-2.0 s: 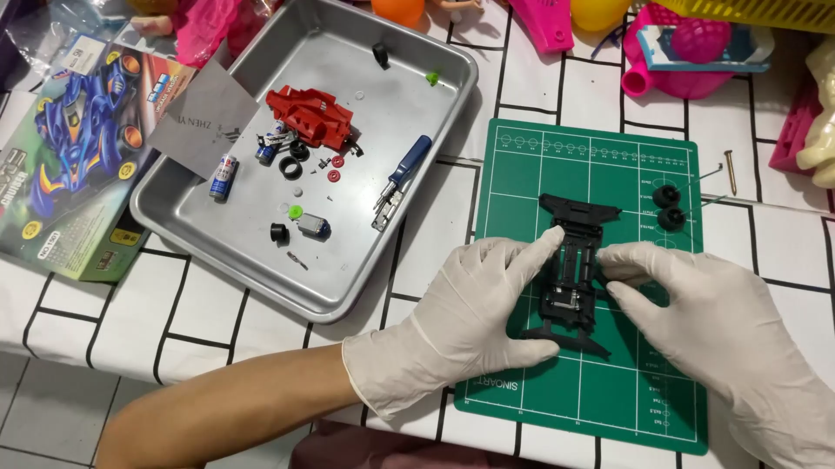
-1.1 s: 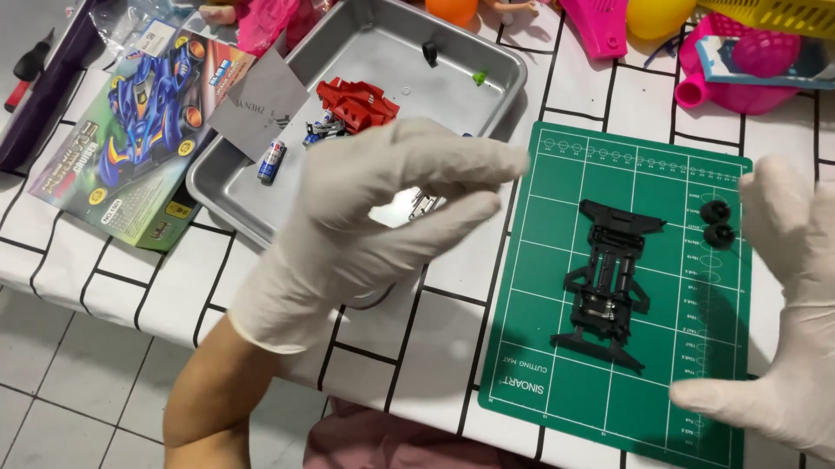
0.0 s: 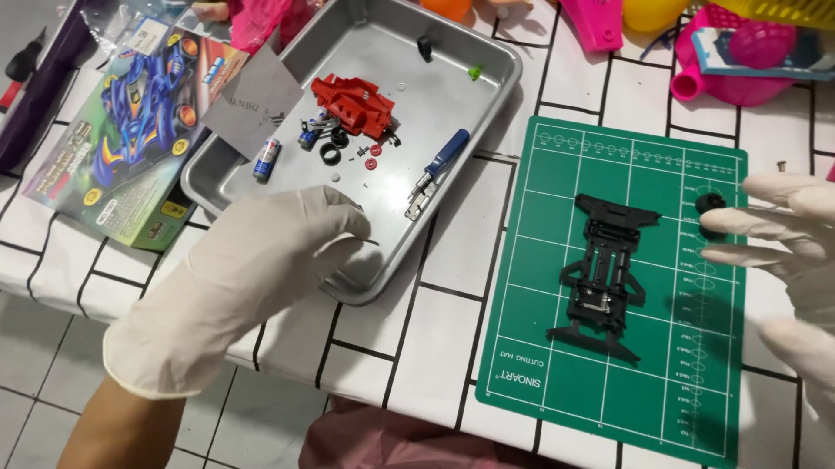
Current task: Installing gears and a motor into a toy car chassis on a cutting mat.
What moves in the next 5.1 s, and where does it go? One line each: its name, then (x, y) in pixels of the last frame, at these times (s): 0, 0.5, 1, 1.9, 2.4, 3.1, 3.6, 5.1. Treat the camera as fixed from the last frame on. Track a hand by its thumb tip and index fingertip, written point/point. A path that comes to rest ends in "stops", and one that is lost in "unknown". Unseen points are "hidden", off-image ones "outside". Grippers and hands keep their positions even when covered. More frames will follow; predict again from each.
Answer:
thin metal strip: (368, 241) (485, 245) (623, 250) hidden hidden hidden hidden hidden
left hand: (360, 258)/(368, 243) (590, 249)/(573, 257) (598, 247)/(589, 259) (581, 254)/(606, 191) (580, 260)/(601, 187) (582, 263)/(600, 215) (585, 262)/(611, 218) (592, 262)/(603, 219)
right hand: (762, 325)/(764, 190) (659, 270)/(673, 247) (630, 262)/(639, 242) (637, 229)/(632, 219) (623, 227)/(618, 217) (621, 230)/(613, 221) (624, 233)/(612, 221) (630, 223)/(628, 217)

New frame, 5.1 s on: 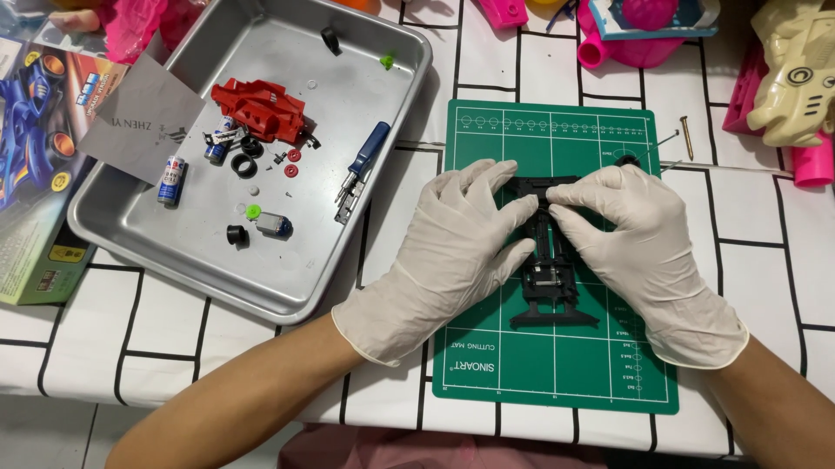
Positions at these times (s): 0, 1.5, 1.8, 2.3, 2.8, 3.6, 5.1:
left hand: (526, 241)/(529, 199) (506, 216)/(537, 183) (532, 235)/(499, 236) (527, 234)/(474, 272) (237, 35)/(221, 117) (234, 171)/(241, 159) (220, 170)/(212, 162)
right hand: (555, 199)/(551, 193) (587, 204)/(583, 188) (585, 218)/(589, 206) (602, 215)/(600, 203) (614, 206)/(611, 185) (623, 211)/(618, 182) (627, 206)/(619, 180)

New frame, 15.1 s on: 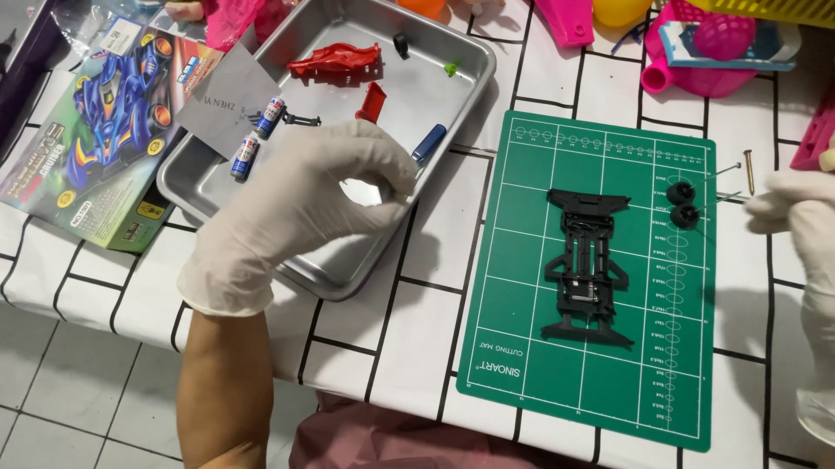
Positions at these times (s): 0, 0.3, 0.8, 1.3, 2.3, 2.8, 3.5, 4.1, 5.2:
small silver motor: hidden hidden hidden (668, 274) (643, 281) (634, 286) (625, 296) (625, 293) (631, 289)
left hand: (400, 208)/(408, 196) (610, 314)/(634, 315) (639, 321)/(654, 309) (613, 264)/(627, 243) (609, 279)/(619, 249) (601, 285)/(608, 262) (592, 282)/(605, 276) (603, 291)/(608, 270) (599, 292)/(606, 276)
right hand: (804, 203)/(770, 180) (666, 329)/(633, 262) (641, 309)/(617, 271) (652, 289)/(662, 240) (636, 292)/(648, 239) (630, 294)/(635, 247) (625, 313)/(607, 270) (620, 300)/(627, 252) (630, 295)/(622, 257)

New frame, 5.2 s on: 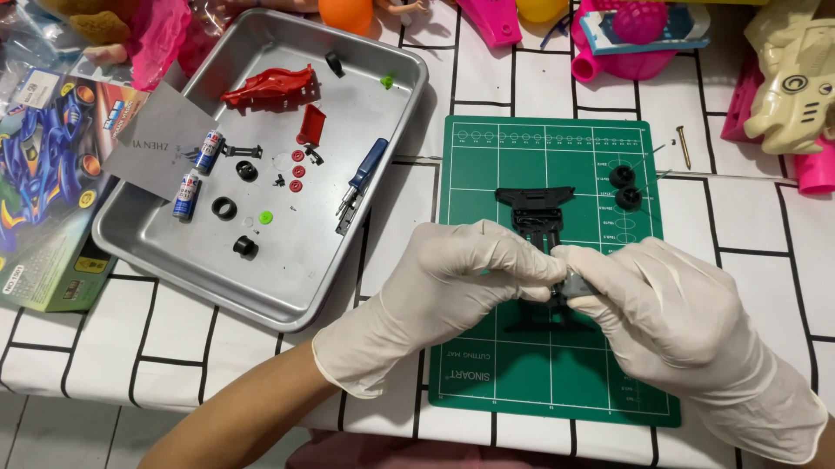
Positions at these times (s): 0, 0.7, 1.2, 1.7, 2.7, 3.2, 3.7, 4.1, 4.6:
small silver motor: (575, 285) (573, 302) (566, 313) (562, 312) (557, 312) (581, 301) (576, 322) (577, 328) (537, 292)
left hand: (546, 292)/(548, 276) (549, 317)/(575, 260) (541, 316)/(544, 287) (547, 320)/(563, 282) (522, 306)/(543, 284) (567, 318)/(592, 270) (570, 350)/(578, 300) (572, 355)/(577, 304) (520, 311)/(522, 298)
right hand: (577, 291)/(565, 253) (582, 295)/(571, 271) (579, 295)/(562, 279) (574, 301)/(558, 274) (568, 296)/(552, 275) (581, 298)/(575, 275) (587, 327)/(570, 296) (595, 338)/(575, 310) (638, 234)/(625, 203)

